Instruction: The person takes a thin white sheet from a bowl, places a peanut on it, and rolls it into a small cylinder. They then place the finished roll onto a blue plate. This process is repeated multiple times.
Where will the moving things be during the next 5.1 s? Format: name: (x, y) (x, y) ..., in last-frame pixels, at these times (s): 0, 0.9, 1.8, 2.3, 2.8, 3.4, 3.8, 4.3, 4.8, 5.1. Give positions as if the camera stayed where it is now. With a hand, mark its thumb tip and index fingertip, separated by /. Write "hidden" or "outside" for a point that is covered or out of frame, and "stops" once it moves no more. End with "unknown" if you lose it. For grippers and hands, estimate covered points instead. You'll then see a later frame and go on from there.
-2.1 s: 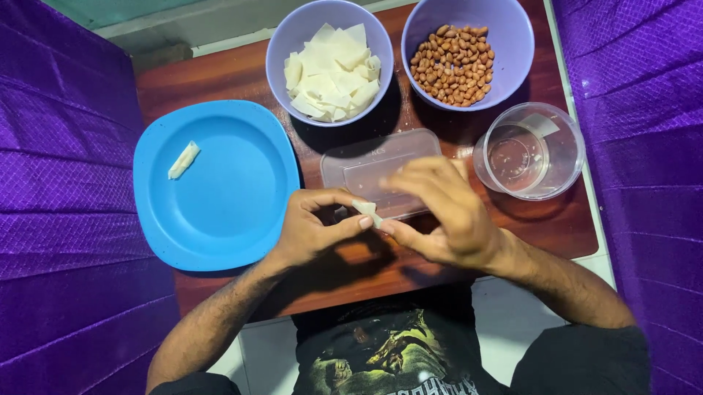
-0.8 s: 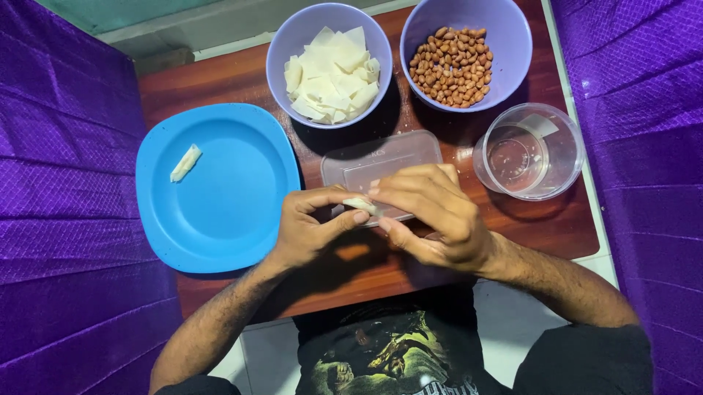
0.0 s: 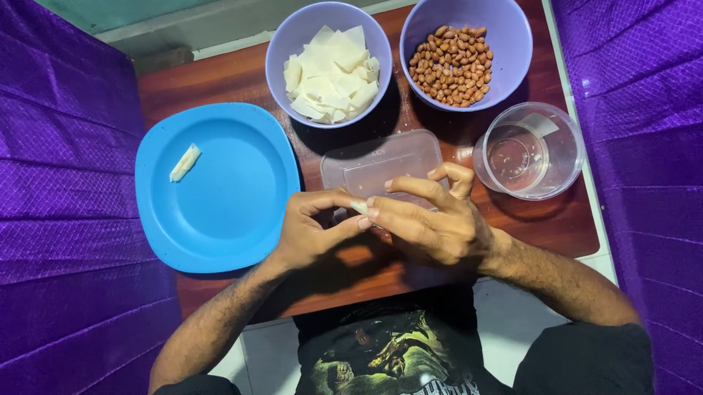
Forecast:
small rolled white sheet: (360, 206) (366, 206) (358, 204) (359, 207) (357, 209) (359, 209) (356, 207) (356, 208) (325, 201) (263, 209)
left hand: (369, 223)/(369, 210) (374, 217)/(373, 206) (370, 214)/(369, 204) (371, 218)/(367, 196) (371, 221)/(364, 189) (369, 219)/(364, 198) (367, 215)/(363, 194) (366, 214)/(361, 195) (342, 204)/(335, 179) (269, 209)/(252, 185)
right hand: (383, 226)/(369, 215) (379, 208)/(375, 206) (373, 212)/(367, 210) (375, 208)/(371, 208) (375, 214)/(371, 212) (374, 218)/(372, 212) (369, 216)/(369, 209) (369, 215)/(369, 207) (340, 196)/(337, 189) (276, 206)/(268, 200)

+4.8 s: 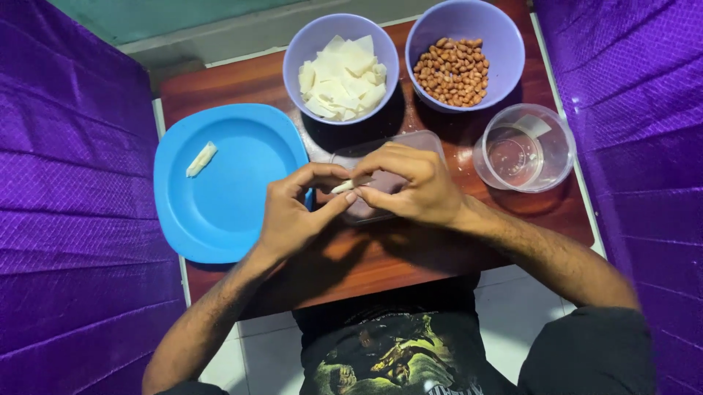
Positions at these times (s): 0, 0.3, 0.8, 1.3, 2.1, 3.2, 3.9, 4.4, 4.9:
small rolled white sheet: (343, 188) (285, 197) (207, 174) (201, 166) stops
left hand: (357, 194)/(351, 170) (287, 199)/(273, 176) (192, 189)/(180, 181) (198, 176)/(189, 174) (198, 168)/(186, 162) (330, 101)/(322, 61) (304, 60)/(304, 41) (299, 58)/(294, 62) (302, 73)/(300, 48)
right hand: (356, 183)/(355, 177) (294, 195)/(288, 190) (218, 169)/(214, 168) (213, 163)/(214, 161) (215, 156)/(209, 152) (353, 88)/(347, 78) (360, 30)/(339, 34) (341, 92)/(338, 90) (332, 74)/(335, 63)

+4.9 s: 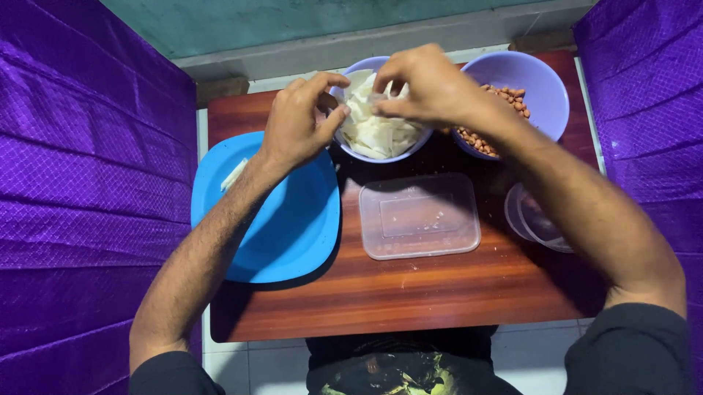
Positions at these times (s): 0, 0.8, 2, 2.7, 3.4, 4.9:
thin white square sheet: (362, 101) (416, 152) (427, 196) (418, 226) (415, 224) (416, 214)
left hand: (345, 110)/(346, 86) (406, 162)/(399, 147) (415, 211)/(410, 188) (402, 228)/(408, 223) (403, 230)/(401, 227) (417, 235)/(417, 228)
right hand: (374, 111)/(378, 101) (421, 160)/(413, 147) (443, 202)/(439, 171) (429, 239)/(430, 230) (422, 232)/(421, 224) (416, 234)/(417, 233)

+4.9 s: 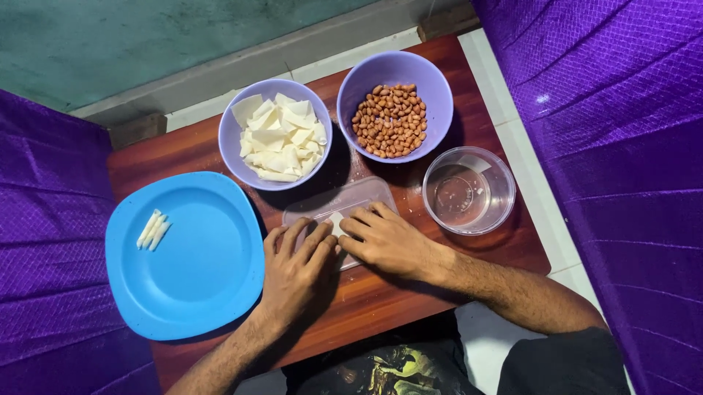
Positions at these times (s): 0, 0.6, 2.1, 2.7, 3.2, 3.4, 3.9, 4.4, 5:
thin white square sheet: (336, 225) (339, 232) (318, 226) (314, 245) (336, 227) (334, 229) (328, 221) stops
brown peanut: hidden hidden hidden (384, 103) (358, 143) (340, 210) (336, 235) (340, 234) (337, 240)
left hand: (338, 248)/(336, 240) (335, 250)/(332, 241) (307, 239)/(312, 226) (309, 247)/(308, 229) (347, 260)/(344, 229) (336, 250)/(331, 239) (332, 245)/(331, 240) stops
right hand: (343, 243)/(345, 242) (382, 169)/(383, 171) (383, 116)/(384, 108) (382, 106)/(381, 98) (358, 143)/(358, 137) (352, 215)/(335, 211) (341, 235)/(336, 233) (343, 233)/(340, 231) (345, 239)/(345, 236)

